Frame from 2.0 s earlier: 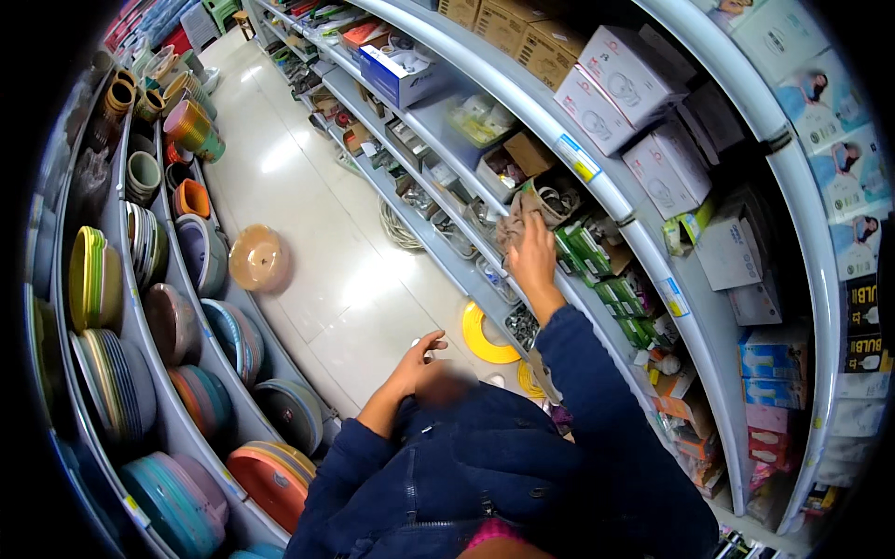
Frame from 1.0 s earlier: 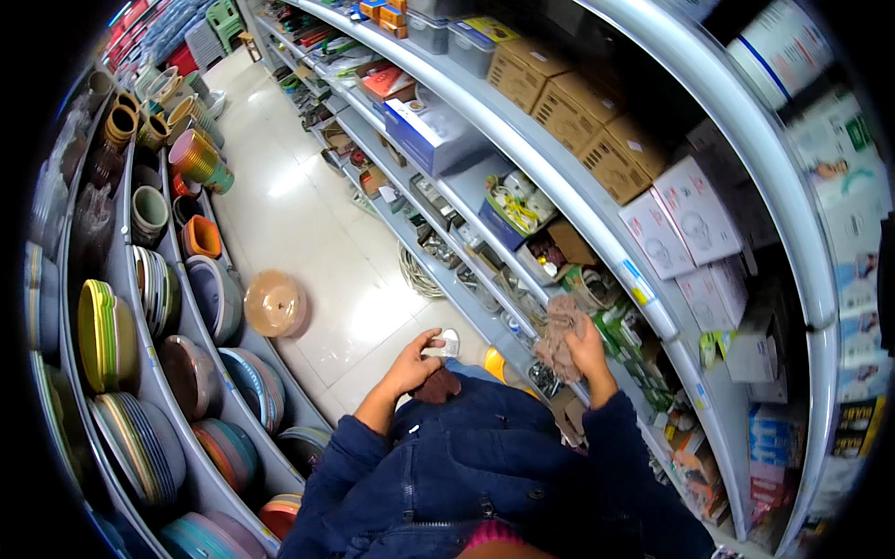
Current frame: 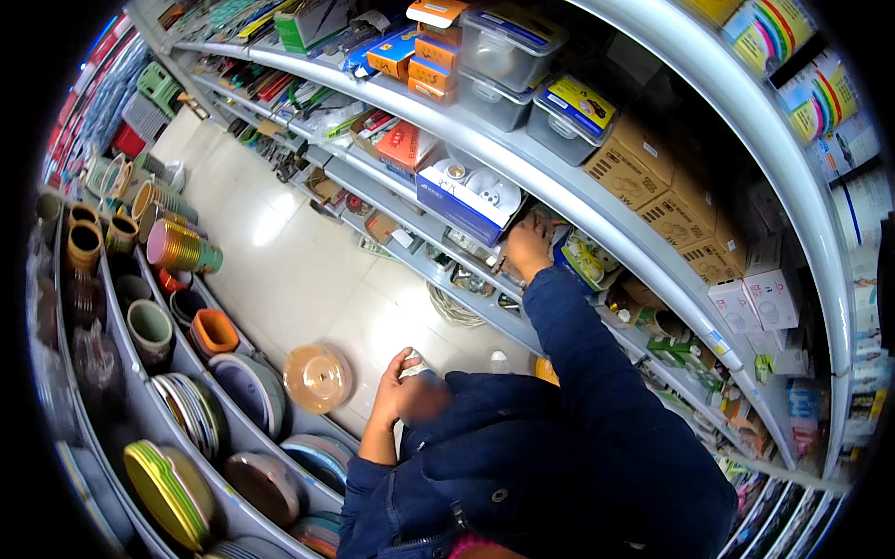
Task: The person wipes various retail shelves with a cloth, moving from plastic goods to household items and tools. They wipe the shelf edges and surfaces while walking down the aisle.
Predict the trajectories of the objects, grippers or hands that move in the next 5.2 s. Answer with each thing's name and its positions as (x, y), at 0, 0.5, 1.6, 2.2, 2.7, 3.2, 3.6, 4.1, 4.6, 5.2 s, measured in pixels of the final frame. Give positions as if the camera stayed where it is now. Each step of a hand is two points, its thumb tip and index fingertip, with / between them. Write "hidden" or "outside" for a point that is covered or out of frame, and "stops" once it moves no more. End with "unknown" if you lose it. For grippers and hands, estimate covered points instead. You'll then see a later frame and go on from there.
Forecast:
light brown cleaning cloth: (526, 231) (523, 245) (527, 239) (529, 244) (516, 248) (482, 208) (423, 151) (382, 166) (378, 177) (373, 179)
small dark brown cloth: (425, 398) (382, 392) (380, 386) (369, 391) (369, 379) (358, 369) (390, 259) (374, 263) (361, 266) (305, 259)
left hand: (419, 379)/(411, 351) (382, 370)/(384, 341) (383, 364)/(387, 336) (369, 369)/(369, 340) (370, 356)/(371, 325) (357, 344)/(357, 314) (389, 236)/(381, 204) (430, 215)/(425, 198) (359, 248)/(352, 226) (304, 239)/(303, 219)
right hand: (512, 241)/(519, 225) (529, 236)/(538, 224) (513, 243)/(518, 228) (515, 246)/(530, 241) (519, 239)/(522, 216) (470, 230)/(466, 204) (441, 135)/(441, 111) (394, 159)/(385, 135) (376, 197)/(381, 166) (367, 187)/(375, 165)

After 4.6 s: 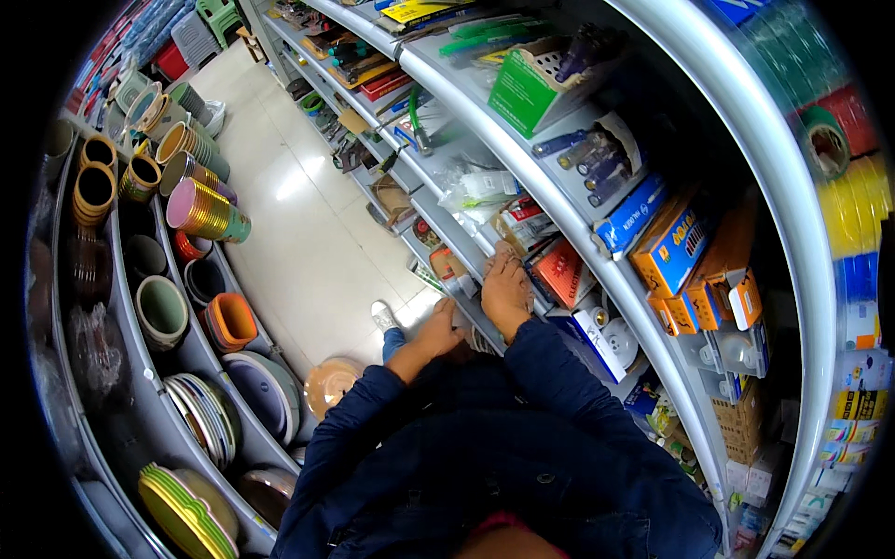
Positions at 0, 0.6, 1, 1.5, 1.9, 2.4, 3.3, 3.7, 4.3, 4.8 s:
light brown cleaning cloth: (501, 263) (498, 267) (490, 201) (489, 170) (476, 166) (457, 165) (455, 98) (454, 91) (454, 95) (393, 66)
small dark brown cloth: (459, 351) (395, 326) (453, 251) hidden hidden hidden (384, 273) (332, 299) hidden hidden
left hand: (461, 332)/(453, 300) (398, 303)/(396, 274) (454, 230)/(439, 191) (485, 243)/(468, 204) (487, 248)/(472, 204) (473, 241)/(463, 204) (387, 265)/(383, 229) (330, 285)/(320, 255) (314, 265)/(302, 237) (305, 215)/(300, 190)
right hand: (492, 283)/(507, 252) (491, 277)/(502, 249) (520, 200)/(517, 176) (495, 190)/(492, 168) (492, 171)/(479, 149) (468, 185)/(454, 165) (455, 117)/(453, 99) (450, 96)/(457, 80) (457, 93)/(462, 78) (405, 74)/(405, 56)

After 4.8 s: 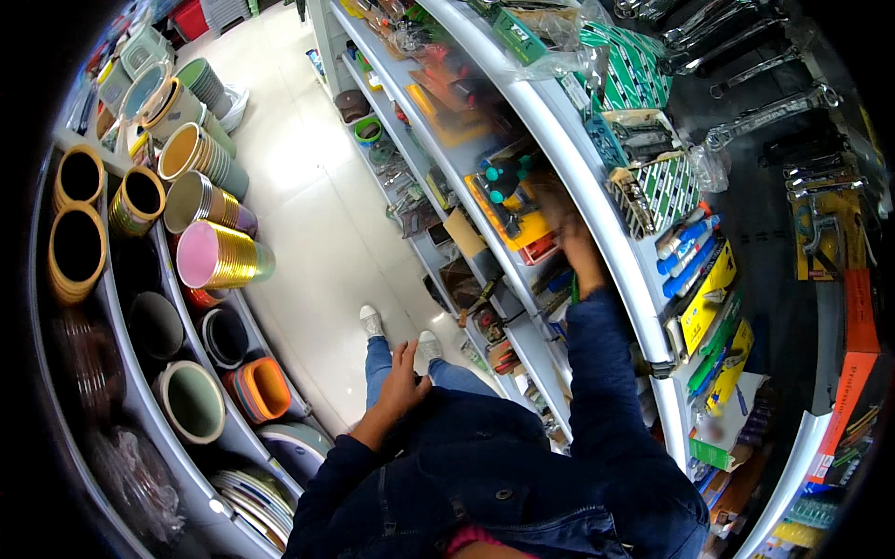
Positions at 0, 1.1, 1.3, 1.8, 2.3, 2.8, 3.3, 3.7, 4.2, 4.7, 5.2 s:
light brown cleaning cloth: (554, 203) (541, 207) (527, 202) (548, 188) (481, 143) (495, 134) (487, 105) (481, 93) (474, 77) (466, 82) (461, 100)
small dark brown cloth: hidden (494, 274) (496, 258) (486, 253) (402, 305) (348, 297) (359, 252) (349, 213) (332, 193) (318, 192) (310, 189)
left hand: (425, 376)/(413, 338) (495, 258)/(488, 211) (499, 248)/(485, 197) (490, 244)/(480, 195) (405, 290)/(397, 247) (349, 282)/(343, 242) (359, 238)/(354, 203) (354, 199)/(351, 165) (338, 182)/(345, 151) (324, 186)/(333, 153) (317, 181)/(325, 152)
right hand: (567, 224)/(574, 199) (520, 211)/(527, 189) (513, 198)/(515, 174) (534, 182)/(532, 159) (495, 157)/(477, 141) (514, 139)/(504, 118) (503, 93)/(500, 80) (498, 83)/(498, 73) (476, 79)/(484, 71) (467, 105)/(474, 94) (429, 93)/(434, 89)

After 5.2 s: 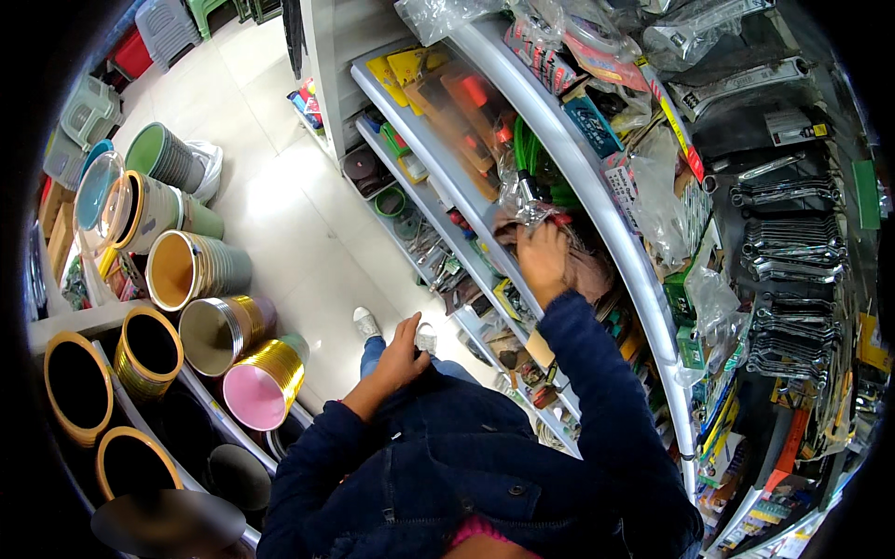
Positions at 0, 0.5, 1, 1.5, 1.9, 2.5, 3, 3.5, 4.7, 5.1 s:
light brown cleaning cloth: (566, 263) (497, 213) (564, 267) (509, 262) (460, 126) (449, 176) (388, 162) (362, 104) hidden (402, 52)
small dark brown cloth: (421, 365) hidden hidden hidden hidden hidden hidden hidden hidden (273, 239)
left hand: (424, 354)/(417, 314) (409, 346)/(405, 306) (396, 330)/(395, 290) (403, 294)/(401, 252) (361, 263)/(360, 224) unknown
right hand: (530, 247)/(529, 235) (500, 240)/(496, 215) (604, 233)/(594, 223) (527, 233)/(523, 215) (508, 118)/(527, 115) (463, 190)/(478, 173) (407, 162)/(423, 145) (387, 63)/(397, 48) (450, 33)/(459, 31) (421, 37)/(429, 33)

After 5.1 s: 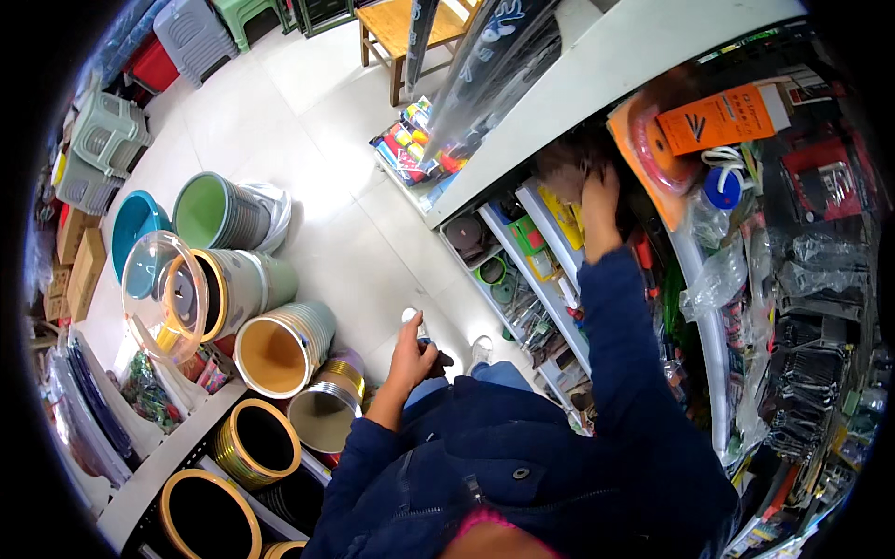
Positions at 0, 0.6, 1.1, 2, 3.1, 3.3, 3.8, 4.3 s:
light brown cleaning cloth: (566, 168) (482, 342) (518, 290) (549, 211) (580, 296) (571, 301) (578, 362) (582, 451)
small dark brown cloth: (436, 363) (459, 401) (474, 426) (445, 433) (448, 442) (445, 438) (463, 449) hidden
left hand: (432, 346)/(420, 315) (477, 357)/(479, 338) (473, 411)/(466, 386) (449, 431)/(438, 410) (451, 436)/(445, 412) (448, 436)/(445, 411) (463, 438)/(462, 415) (567, 474)/(578, 448)
right hand: (592, 161)/(594, 151) (500, 337)/(493, 331) (519, 286)/(526, 276) (555, 229)/(563, 213) (593, 313)/(599, 300) (572, 315)/(582, 297) (587, 373)/(597, 359) (592, 452)/(584, 441)

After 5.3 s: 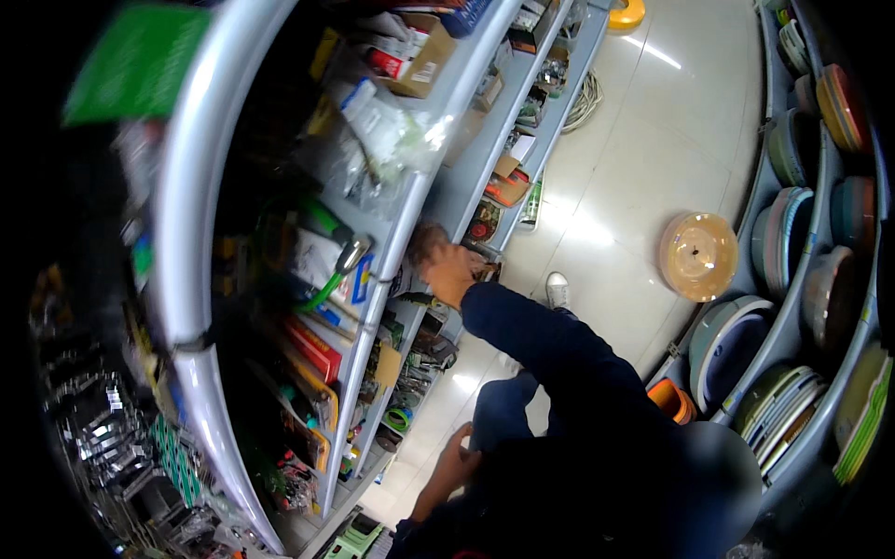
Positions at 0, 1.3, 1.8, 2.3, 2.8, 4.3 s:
light brown cleaning cloth: (429, 246) (457, 211) (466, 202) (476, 194) (503, 127) (544, 81)
left hand: (481, 457)/(472, 427) (478, 428)/(472, 400) (466, 429)/(456, 405) (465, 415)/(463, 387) (476, 385)/(465, 356) (606, 169)/(586, 158)
right hand: (432, 273)/(430, 266) (433, 228)/(434, 218) (387, 171)/(383, 162) (445, 212)/(441, 208) (503, 135)/(503, 132) (542, 73)/(538, 70)

